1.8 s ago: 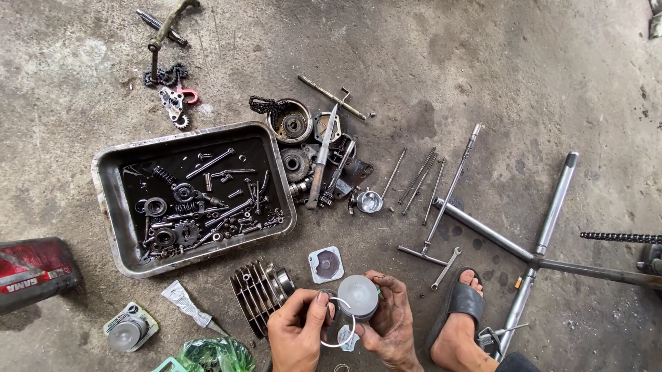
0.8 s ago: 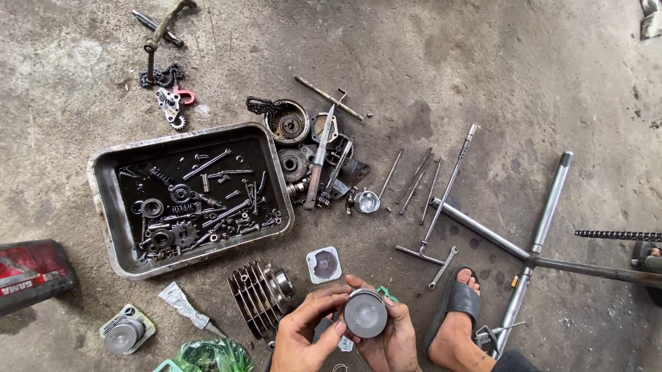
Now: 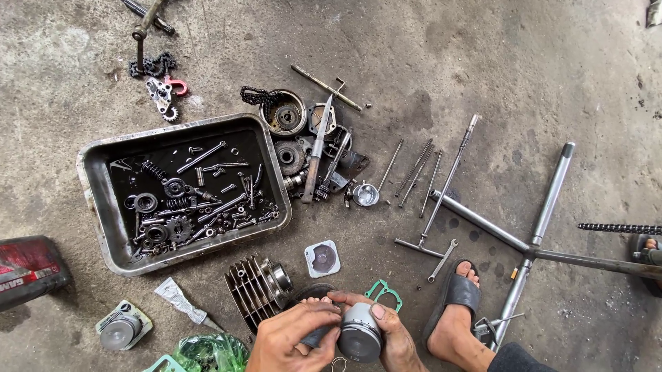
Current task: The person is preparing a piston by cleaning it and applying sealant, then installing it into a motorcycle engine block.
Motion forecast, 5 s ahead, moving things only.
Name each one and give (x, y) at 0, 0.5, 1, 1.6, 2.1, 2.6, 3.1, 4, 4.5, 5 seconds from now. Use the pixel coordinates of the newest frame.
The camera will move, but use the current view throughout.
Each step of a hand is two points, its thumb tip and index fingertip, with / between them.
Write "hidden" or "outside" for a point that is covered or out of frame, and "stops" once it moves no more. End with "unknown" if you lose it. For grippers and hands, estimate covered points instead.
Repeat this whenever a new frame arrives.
silver piston: (361, 333) (350, 320) (340, 315) (342, 313) (343, 310) (342, 311) (347, 312) (318, 232) (262, 195) (259, 204)
grey oil bottle with red label and cap: (29, 271) (29, 271) (29, 271) (29, 271) (29, 271) (29, 271) (29, 271) outside (19, 308) outside
left hand: (338, 328)/(338, 319) (339, 350)/(314, 295) (337, 342)/(327, 290) (331, 342)/(324, 291) (335, 341)/(327, 288) (336, 343)/(321, 286) (335, 337)/(326, 292) (60, 292)/outside (93, 308)/(58, 283) (72, 359)/(92, 317)
right hand: (374, 311)/(333, 296) (369, 314)/(342, 278) (355, 317)/(350, 269) (361, 323)/(358, 269) (361, 318)/(360, 267) (360, 314)/(357, 268) (365, 317)/(362, 268) (331, 234)/(313, 203) (272, 180)/(263, 166) (264, 190)/(251, 178)

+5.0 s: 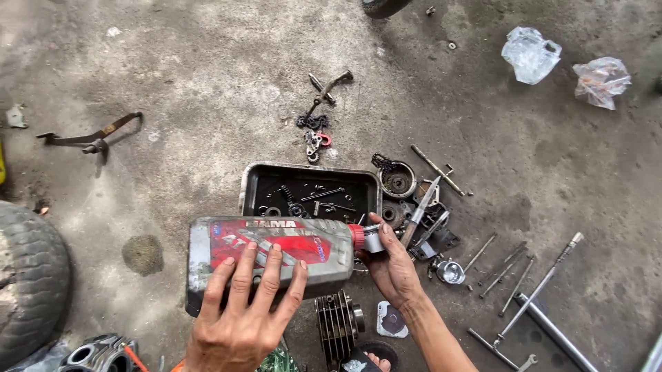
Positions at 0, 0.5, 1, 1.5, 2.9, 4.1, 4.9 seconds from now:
silver piston: (373, 238) (368, 241) (371, 239) (371, 231) (474, 253) outside outside
grey oil bottle with red label and cap: (273, 257) (265, 255) (267, 264) (259, 267) (189, 246) hidden hidden
left hand: (286, 284)/(302, 263) (285, 285)/(298, 259) (284, 293)/(298, 268) (276, 294)/(290, 266) (282, 268)/(276, 265) outside outside
right hand: (383, 228)/(372, 216) (386, 225)/(362, 219) (381, 222)/(372, 226) (380, 212)/(370, 224) (472, 255)/(474, 239) outside outside

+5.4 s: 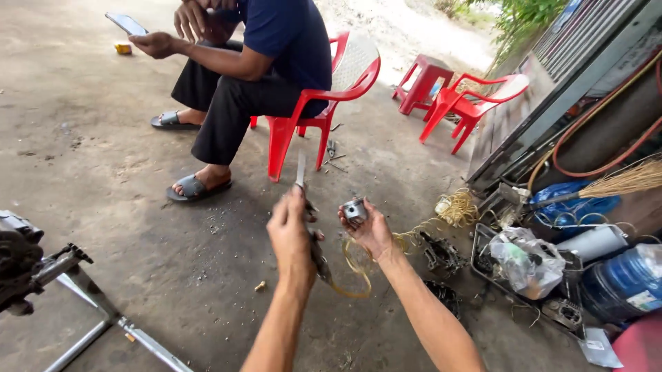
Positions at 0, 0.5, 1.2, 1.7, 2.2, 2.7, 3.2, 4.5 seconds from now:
silver piston: (355, 211) (347, 265) (340, 274) (343, 267) (345, 260) (334, 269) (339, 266) (368, 269)
air blow gun with coiled yellow hose: (307, 215) (319, 295) (308, 293) (309, 290) (315, 292) (314, 292) (313, 293) (312, 297)
left hand: (297, 191)/(301, 191) (319, 284)/(312, 280) (312, 276)/(316, 277) (308, 276)/(315, 281) (313, 277)/(325, 282) (318, 283)/(321, 281) (315, 281)/(321, 283) (313, 278)/(319, 282)
right hand: (363, 198)/(352, 198) (357, 240)/(346, 253) (349, 257)/(339, 256) (346, 251)/(342, 254) (354, 243)/(336, 258) (335, 252)/(333, 258) (332, 259)/(343, 257) (365, 252)/(356, 262)

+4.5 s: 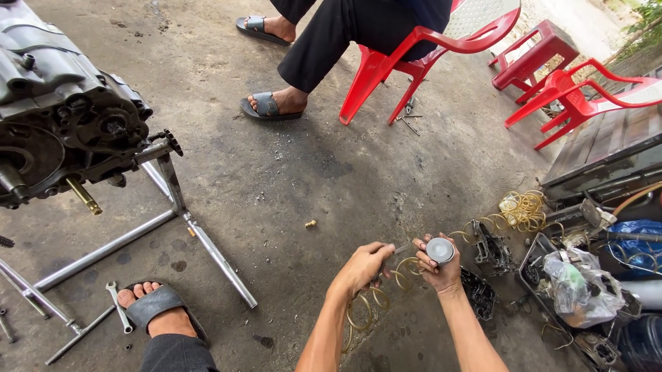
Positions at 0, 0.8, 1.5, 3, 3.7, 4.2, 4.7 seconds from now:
silver piston: (440, 251) (358, 205) outside hidden outside hidden outside
right hand: (442, 233)/(429, 239) (315, 230)/(313, 231) outside outside outside outside outside

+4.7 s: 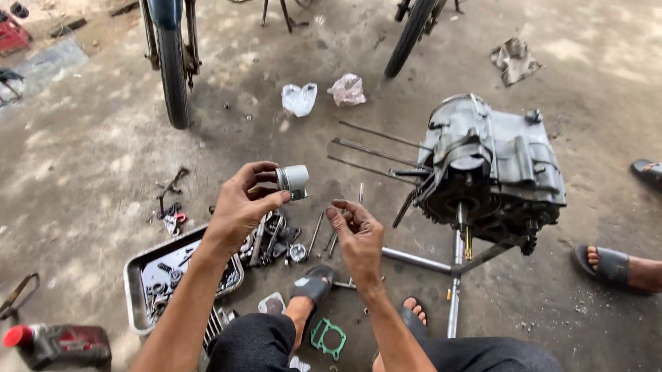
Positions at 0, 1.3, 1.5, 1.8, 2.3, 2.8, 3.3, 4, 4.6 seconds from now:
silver piston: (293, 178) (361, 157) (379, 163) (386, 164) (383, 167) (392, 162) (394, 166) (393, 163) (391, 170)
steel piston pin: (297, 194) (356, 171) hidden hidden hidden hidden hidden (386, 224) (389, 179)
left hand: (290, 196)/(274, 166) (353, 181)/(367, 180) (365, 171)/(391, 181) (364, 162)/(385, 176) (371, 159)/(390, 166) (381, 157)/(403, 168) (384, 160)/(403, 169) (382, 157)/(402, 165) (379, 168)/(392, 174)
right hand: (324, 211)/(331, 204) (362, 162)/(364, 160) (377, 172)/(384, 166) (385, 178)/(393, 173) (381, 180)/(390, 175) (389, 256)/(403, 246) (404, 254)/(397, 278) (383, 229)/(388, 222) (381, 187)/(389, 188)

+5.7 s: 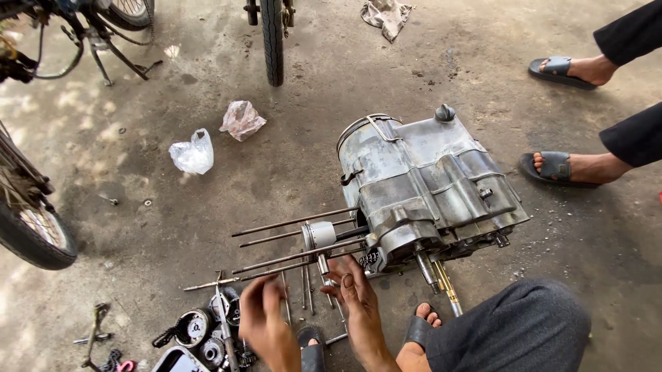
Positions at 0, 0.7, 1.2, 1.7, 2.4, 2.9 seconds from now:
silver piston: (319, 236) (310, 241) (301, 242) (302, 241) (316, 240) (322, 232)
left hand: (271, 288)/(273, 279) (327, 280)/(287, 234) (322, 278)/(283, 230) (328, 269)/(282, 236) (323, 264)/(299, 238) (341, 278)/(322, 254)
right hand: (347, 280)/(344, 254) (321, 268)/(320, 268) (310, 277)/(305, 285) (317, 275)/(311, 274) (331, 262)/(313, 259) (350, 275)/(324, 269)

